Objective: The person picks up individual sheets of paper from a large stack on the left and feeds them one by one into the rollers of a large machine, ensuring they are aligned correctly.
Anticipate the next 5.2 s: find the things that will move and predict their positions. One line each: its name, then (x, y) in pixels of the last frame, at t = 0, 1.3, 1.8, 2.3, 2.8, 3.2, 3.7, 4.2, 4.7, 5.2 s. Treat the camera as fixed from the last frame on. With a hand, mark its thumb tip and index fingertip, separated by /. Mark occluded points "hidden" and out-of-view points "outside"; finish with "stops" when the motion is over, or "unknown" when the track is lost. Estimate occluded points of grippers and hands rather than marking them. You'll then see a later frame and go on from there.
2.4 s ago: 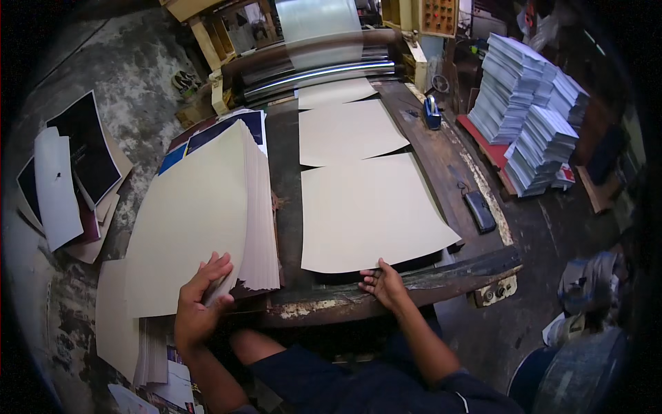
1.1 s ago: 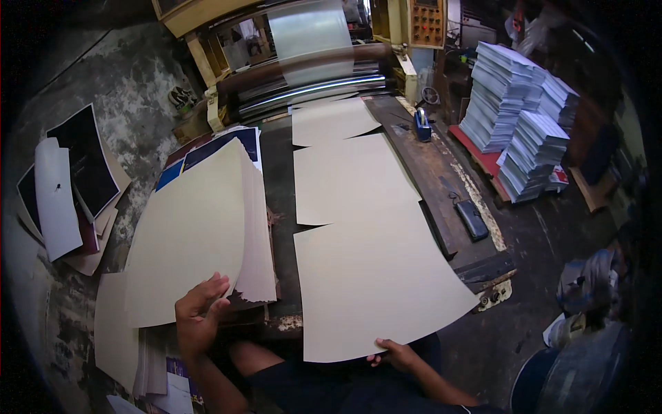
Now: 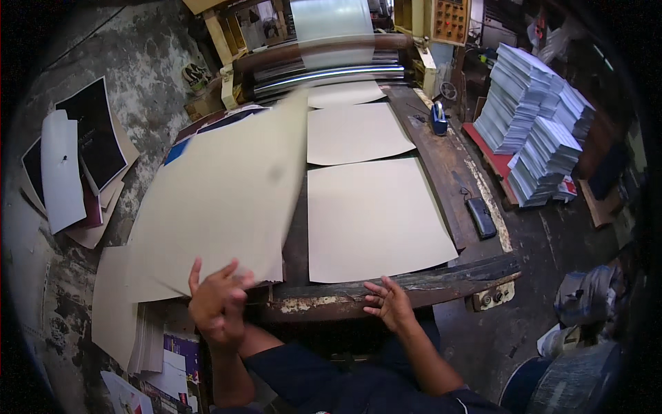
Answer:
cream paper sheet: (222, 207) (377, 267) (375, 240) (373, 168) stops
cream paper sheet: hidden (198, 211) (196, 208) (233, 198) (373, 258) (386, 275) (390, 279) (399, 256) (386, 225) (381, 279)
left hand: (236, 292)/(248, 285) (224, 271)/(217, 259) (230, 278)/(229, 268) (241, 301)/(250, 291) (307, 317)/(320, 318) (301, 319)/(317, 324) (310, 340)/(322, 344) (297, 299)/(312, 301) (292, 248)/(308, 239) (303, 325)/(314, 324)
right hand: (389, 278)/(378, 278) (381, 327)/(371, 331) (382, 289)/(367, 296) (388, 275)/(372, 276) (405, 306)/(391, 301) (388, 338)/(381, 340) (388, 343)/(386, 337) (378, 323)/(377, 316) (490, 293)/(488, 294) (508, 290)/(509, 298)

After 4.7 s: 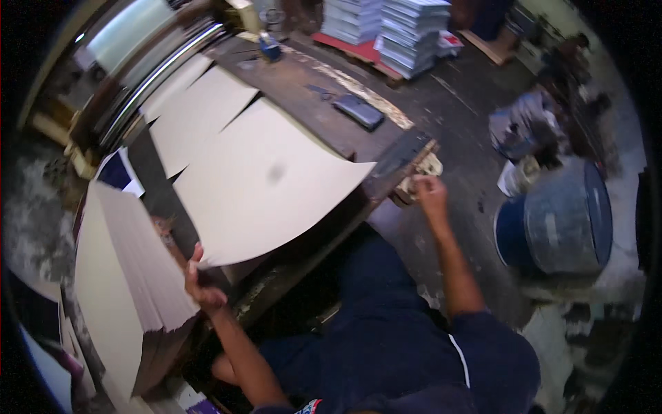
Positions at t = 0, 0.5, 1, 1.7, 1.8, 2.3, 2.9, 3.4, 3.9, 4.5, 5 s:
cream paper sheet: (264, 181) (252, 259) (229, 275) (243, 229) (242, 220) (244, 188) (230, 161) (214, 147) (116, 116) stops
cream paper sheet: (107, 285) (107, 285) (107, 285) (107, 285) (107, 285) (107, 285) (107, 285) (105, 287) (103, 293) (203, 200) (245, 180)
small black control knob: (424, 176) (437, 172) (437, 171) (438, 171) (437, 173) (437, 178) (410, 182) hidden hidden hidden hidden
left hand: (193, 267)/(201, 247) (246, 332)/(257, 322) (269, 339)/(278, 333) (249, 294)/(255, 286) (242, 284)/(248, 276) (227, 254)/(223, 244) (188, 343)/(121, 300) (148, 330)/(138, 313) (116, 324)/(127, 323) (154, 312)/(140, 290) (148, 323)/(137, 299)
right hand: (419, 180)/(417, 182) (439, 165)/(446, 172) (441, 164)/(448, 169) (442, 162)/(448, 169) (442, 163)/(447, 169) (436, 169)/(444, 167) (211, 226)/(197, 205) (251, 166)/(253, 160) (244, 223)/(240, 230) (258, 225)/(261, 234) (274, 215)/(273, 226)

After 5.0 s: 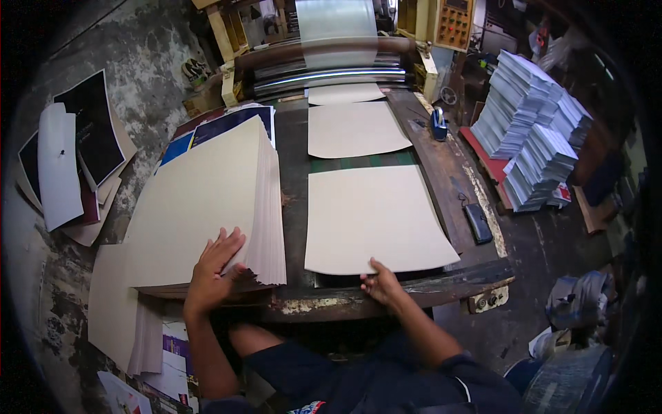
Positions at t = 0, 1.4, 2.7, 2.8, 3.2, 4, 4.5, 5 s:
cream paper sheet: (374, 218) (330, 126) stops
cream paper sheet: (197, 205) (377, 266) (341, 110) stops
cream paper sheet: hidden (196, 204) (349, 236) (358, 247) (363, 256) (373, 238) (372, 208) (346, 124)
cream paper sheet: hidden hidden (197, 215) (197, 211) (214, 207) (210, 218) (202, 212) (276, 207)
left hand: (243, 264)/(239, 237) (241, 273)/(229, 249) (268, 282)/(243, 255) (253, 271)/(228, 247) (216, 247)/(207, 243) (240, 274)/(226, 262) (214, 267)/(219, 271) (255, 304)/(251, 303)
right hand: (372, 257)/(364, 265) (369, 321)/(362, 325) (400, 279)/(391, 285) (398, 291)/(390, 297) (394, 314)/(387, 321) (391, 282)/(378, 290) (386, 248)/(372, 255) (386, 252)/(358, 243)

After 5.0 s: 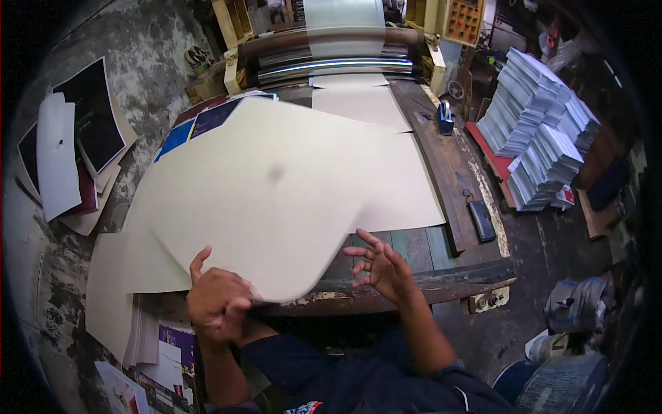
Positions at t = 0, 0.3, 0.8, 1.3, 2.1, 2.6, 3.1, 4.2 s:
cream paper sheet: (274, 197) (341, 218) (380, 258) (377, 224) (347, 93) stops
cream paper sheet: hidden (186, 208) (198, 202) (193, 199) (355, 227) (380, 274) (381, 252) (346, 161)
cream paper sheet: hidden hidden hidden hidden (195, 206) (203, 204) (201, 199) (349, 261)
left hand: (249, 299)/(246, 297) (288, 321)/(275, 288) (236, 275)/(230, 254) (189, 248)/(205, 254) (294, 332)/(279, 296) (237, 277)/(229, 257) (208, 255)/(211, 275) (319, 412)/(393, 388)
right hand: (390, 247)/(361, 236) (380, 269)/(367, 275) (373, 314)/(362, 320) (377, 275)/(361, 281) (395, 286)/(381, 287) (383, 329)/(373, 332) (391, 307)/(375, 311) (403, 309)/(395, 309)

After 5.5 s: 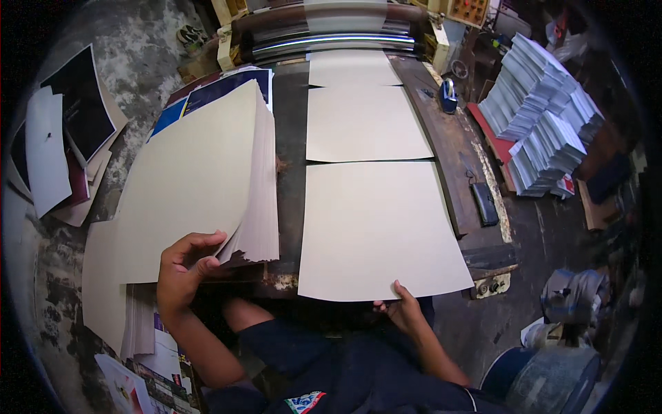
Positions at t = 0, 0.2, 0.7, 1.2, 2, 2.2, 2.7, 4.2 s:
cream paper sheet: (379, 229) (380, 216) (369, 130) stops
cream paper sheet: (191, 186) (190, 182) (259, 175) (369, 242) (385, 257) (381, 238) (355, 99) (355, 99)
cream paper sheet: hidden hidden hidden (185, 184) (185, 187) (182, 182) (255, 185) (379, 250)
left hand: (216, 255)/(218, 241) (180, 228)/(192, 228) (243, 292)/(250, 296) (255, 289)/(233, 247) (215, 260)/(213, 241) (169, 235)/(181, 233) (262, 307)/(252, 307) (203, 233)/(205, 225)
right hand: (398, 280)/(381, 285) (399, 260)/(380, 266) (398, 245)/(381, 246) (393, 289)/(383, 289) (389, 311)/(377, 312) (389, 285)/(375, 289) (404, 268)/(387, 264) (393, 302)/(378, 304)

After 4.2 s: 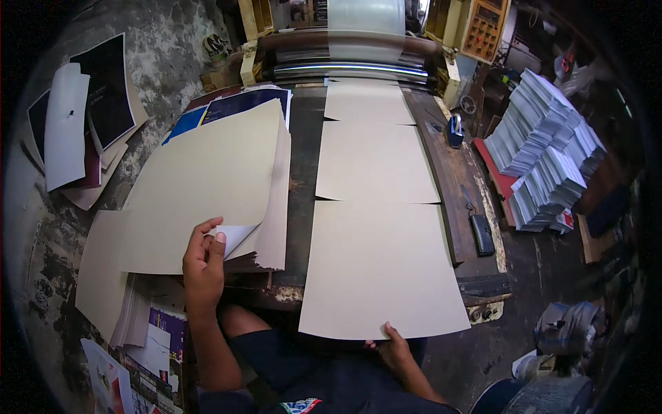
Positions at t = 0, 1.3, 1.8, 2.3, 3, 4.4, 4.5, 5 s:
cream paper sheet: (381, 269) (378, 185) stops
cream paper sheet: (205, 188) (379, 288) (386, 294) (379, 265) (393, 131) stops
cream paper sheet: hidden (212, 195) (223, 195) (210, 188) (176, 186) (210, 169) (266, 157) (330, 206)
left hand: (223, 233)/(224, 226) (263, 263)/(240, 228) (259, 255)/(240, 233) (253, 243)/(241, 231) (202, 236)/(216, 235) (200, 247)/(214, 247) (244, 270)/(252, 262) (299, 307)/(294, 274)
right hand: (388, 322)/(374, 324) (390, 340)/(379, 343) (387, 354)/(373, 358) (395, 320)/(380, 323) (355, 207)/(340, 196) (365, 190)/(354, 190) (374, 214)/(346, 207) (376, 259)/(362, 267)

